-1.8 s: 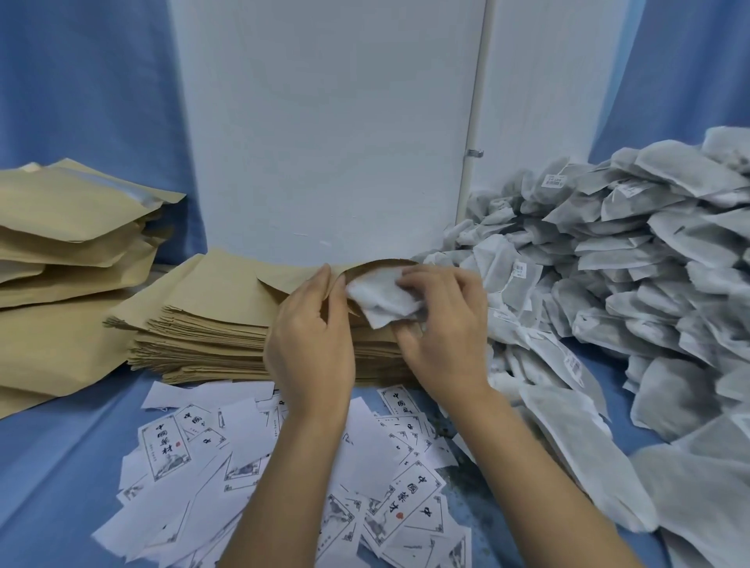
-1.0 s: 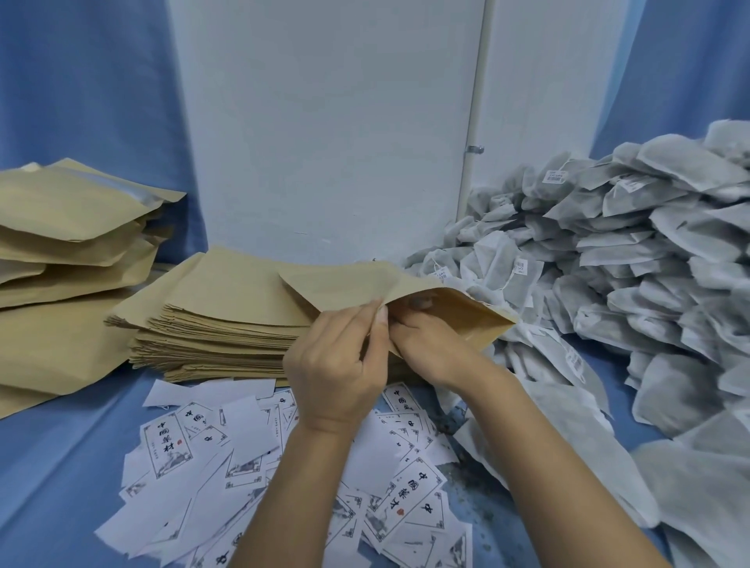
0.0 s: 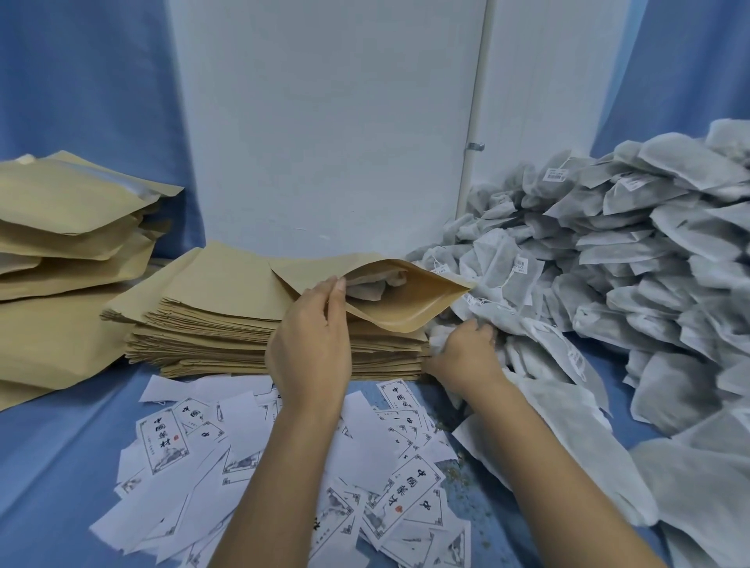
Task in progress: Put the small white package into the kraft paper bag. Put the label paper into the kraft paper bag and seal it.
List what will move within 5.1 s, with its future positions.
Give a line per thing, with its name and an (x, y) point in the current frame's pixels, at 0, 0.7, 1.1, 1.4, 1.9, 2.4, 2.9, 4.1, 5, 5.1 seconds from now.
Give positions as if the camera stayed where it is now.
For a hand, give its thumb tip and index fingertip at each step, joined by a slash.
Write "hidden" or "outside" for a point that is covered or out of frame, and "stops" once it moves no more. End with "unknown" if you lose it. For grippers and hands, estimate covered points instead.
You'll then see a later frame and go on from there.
small white package: (445, 348) (428, 308) (405, 294) (407, 298) (397, 308) (395, 314) (406, 287) (366, 282) hidden hidden
left hand: (333, 280)/(336, 279) (343, 288)/(341, 280) (371, 293)/(366, 288) (376, 294)/(370, 290) (373, 301)/(371, 295) (374, 303)/(374, 295) (354, 309)/(350, 289) (312, 301)/(320, 284) (345, 308)/(355, 305) (337, 293)/(353, 300)
right hand: (425, 357)/(471, 327) (431, 304)/(412, 288) (418, 303)/(415, 281) (418, 313)/(407, 277) (404, 308)/(391, 303) (409, 312)/(389, 309) (374, 311)/(362, 315) (362, 390)/(346, 389) (391, 312)/(366, 312) (385, 289)/(370, 299)

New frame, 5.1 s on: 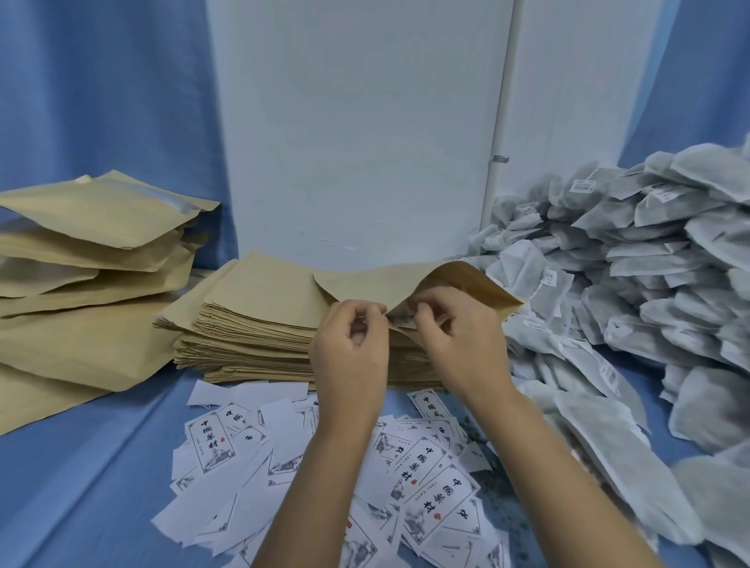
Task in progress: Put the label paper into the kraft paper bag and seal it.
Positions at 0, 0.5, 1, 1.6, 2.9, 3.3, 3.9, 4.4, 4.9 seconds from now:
kraft paper bag: (408, 295) (408, 302) (406, 302) (406, 309) (402, 309) (396, 308) (377, 310) (348, 308) (317, 310)
left hand: (375, 305)/(390, 312) (393, 340)/(386, 357) (397, 347)/(392, 359) (399, 345)/(399, 358) (388, 348)/(384, 353) (371, 339)/(370, 347) (384, 342)/(384, 353) (370, 338)/(363, 350) (377, 349)/(371, 358)
right hand: (421, 301)/(405, 311) (387, 328)/(386, 361) (401, 342)/(395, 351) (402, 337)/(405, 359) (416, 340)/(422, 356) (418, 342)/(428, 356) (402, 340)/(412, 359) (401, 346)/(416, 357) (386, 352)/(392, 366)

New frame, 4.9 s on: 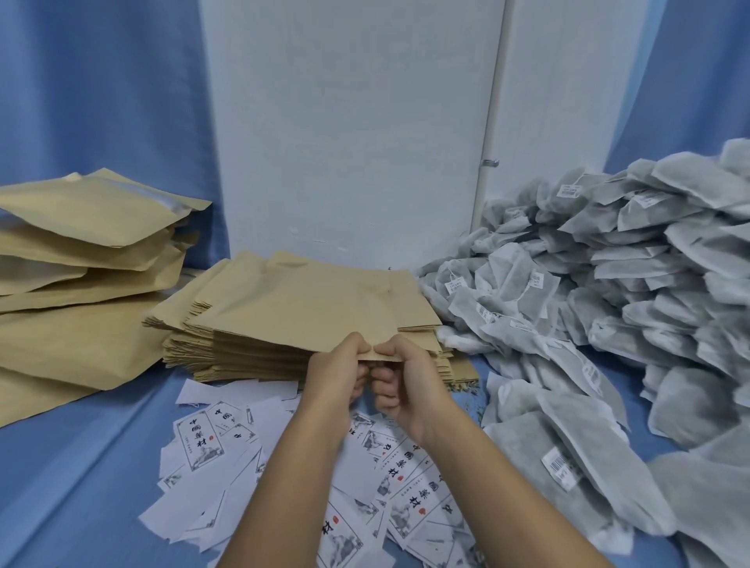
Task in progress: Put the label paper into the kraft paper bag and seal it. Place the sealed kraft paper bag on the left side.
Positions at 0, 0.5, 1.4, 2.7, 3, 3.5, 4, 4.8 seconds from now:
kraft paper bag: (307, 309) (298, 306) (345, 307) (310, 313) (238, 272) (46, 185) outside outside
kraft paper bag: hidden hidden hidden (401, 310) (401, 310) (401, 310) (401, 310) (367, 305)
left hand: (366, 348)/(360, 357) (355, 347)/(353, 363) (347, 334)/(350, 353) (311, 344)/(309, 333) (248, 311)/(239, 297) (76, 215)/(85, 220) (47, 220)/(63, 216) (242, 305)/(252, 296)
right hand: (375, 351)/(380, 364) (364, 346)/(372, 365) (401, 342)/(399, 350) (382, 344)/(374, 348) (323, 319)/(322, 307) (131, 219)/(127, 221) (131, 244)/(149, 249) (282, 344)/(311, 328)

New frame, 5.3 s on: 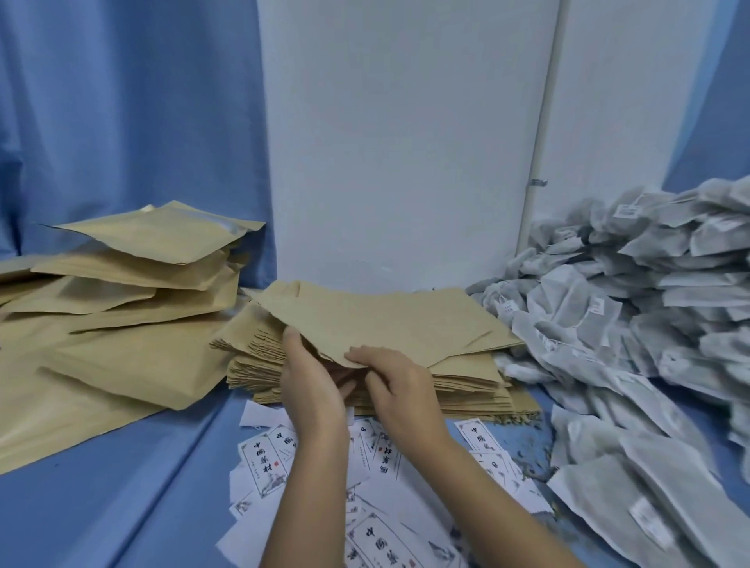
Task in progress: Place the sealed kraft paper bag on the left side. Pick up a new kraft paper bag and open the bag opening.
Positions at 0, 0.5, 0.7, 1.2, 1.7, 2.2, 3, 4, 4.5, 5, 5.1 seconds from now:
kraft paper bag: (381, 324) (390, 255) (395, 319) (396, 328) (395, 325) (390, 321) (388, 321) (381, 317) (397, 330) (401, 332) (411, 331)
left hand: (295, 328)/(333, 334) (376, 336)/(413, 278) (418, 381)/(433, 351) (415, 363)/(428, 346) (407, 351)/(418, 333) (395, 344)/(405, 325) (399, 345)/(408, 327) (405, 364)/(417, 353) (423, 351)/(424, 356) (393, 370)/(413, 326) (364, 372)/(384, 326)
right hand: (376, 376)/(346, 352) (406, 378)/(396, 346) (425, 393)/(418, 379) (423, 389)/(411, 378) (504, 349)/(500, 331) (501, 357)/(488, 339) (468, 357)/(461, 343) (414, 374)/(411, 360) (425, 372)/(440, 370) (441, 362)/(432, 361) (466, 359)/(457, 363)

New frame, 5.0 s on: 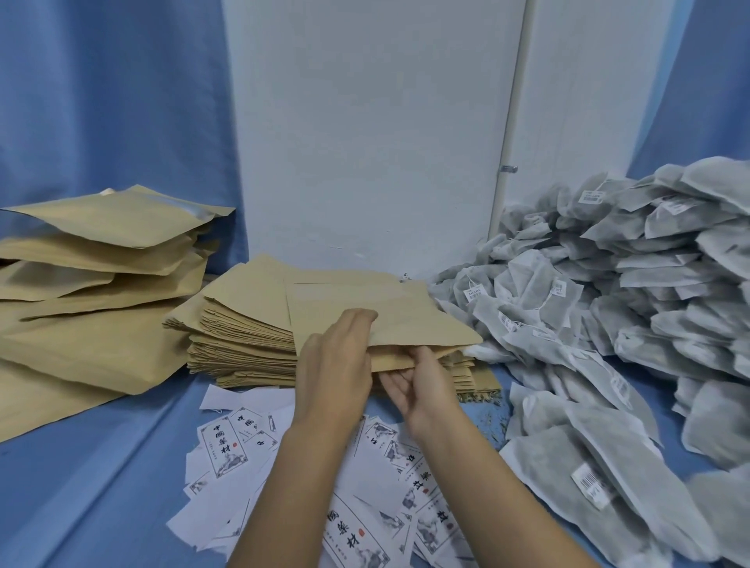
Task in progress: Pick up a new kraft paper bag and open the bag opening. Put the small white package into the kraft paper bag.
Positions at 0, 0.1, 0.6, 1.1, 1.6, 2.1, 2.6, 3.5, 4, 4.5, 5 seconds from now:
kraft paper bag: (375, 319) (385, 317) (374, 303) (336, 294) (346, 312) (346, 317) (351, 318) (362, 317) (373, 315) (424, 316) (448, 315)
left hand: (352, 350)/(373, 307) (324, 352)/(344, 307) (355, 330)/(365, 304) (323, 337)/(340, 320) (334, 363)/(343, 364) (336, 354)/(349, 340) (341, 362)/(352, 347) (328, 314)/(312, 269) (349, 310)/(348, 290) (392, 309)/(386, 290) (402, 312)/(398, 293)
right hand: (403, 343)/(394, 342) (428, 340)/(420, 343) (372, 333)/(383, 306) (383, 343)/(349, 318) (418, 345)/(391, 296) (418, 353)/(384, 311) (394, 339)/(373, 298) (427, 328)/(424, 299) (485, 280)/(460, 279) (525, 320)/(504, 334) (500, 406)/(511, 405)

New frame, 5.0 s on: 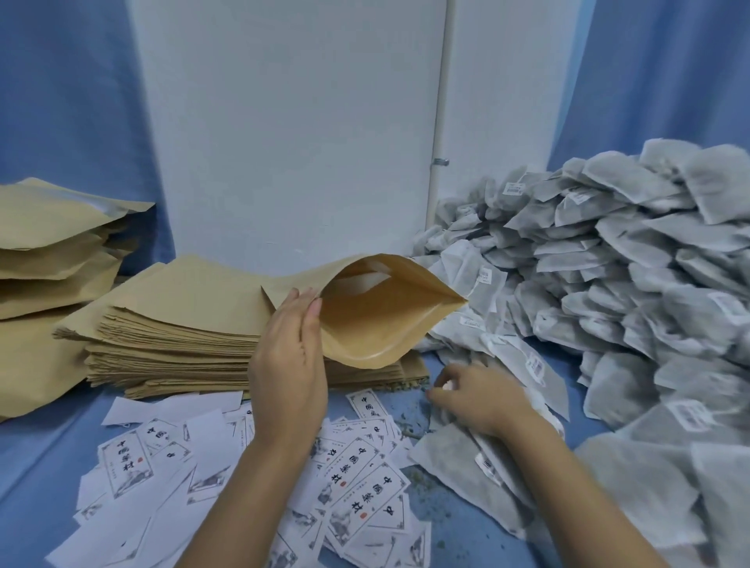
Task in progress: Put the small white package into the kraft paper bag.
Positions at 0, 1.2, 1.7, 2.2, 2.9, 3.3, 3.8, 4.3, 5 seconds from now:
kraft paper bag: (361, 307) (312, 288) (307, 294) (303, 289) (298, 284) (279, 307) (307, 306) stops
bunch of small white packages: (492, 451) (396, 408) (368, 417) (360, 405) (322, 386) (189, 323) (263, 311) (265, 300) (275, 294)
small white package: hidden hidden hidden hidden hidden (380, 380) (380, 380) (380, 380) (402, 367)
left hand: (312, 307)/(312, 288) (243, 292)/(253, 283) (247, 295)/(252, 284) (234, 291)/(246, 280) (225, 290)/(245, 289) (269, 308)/(274, 295) (281, 302)/(288, 296) (277, 304)/(285, 295) (260, 302)/(267, 295)
right hand: (425, 392)/(437, 390) (429, 347)/(436, 325) (392, 363)/(366, 360) (400, 348)/(400, 361) (359, 400)/(355, 361) (382, 307)/(388, 268) (347, 339)/(339, 282) (410, 306)/(415, 312) (402, 356)/(413, 351)

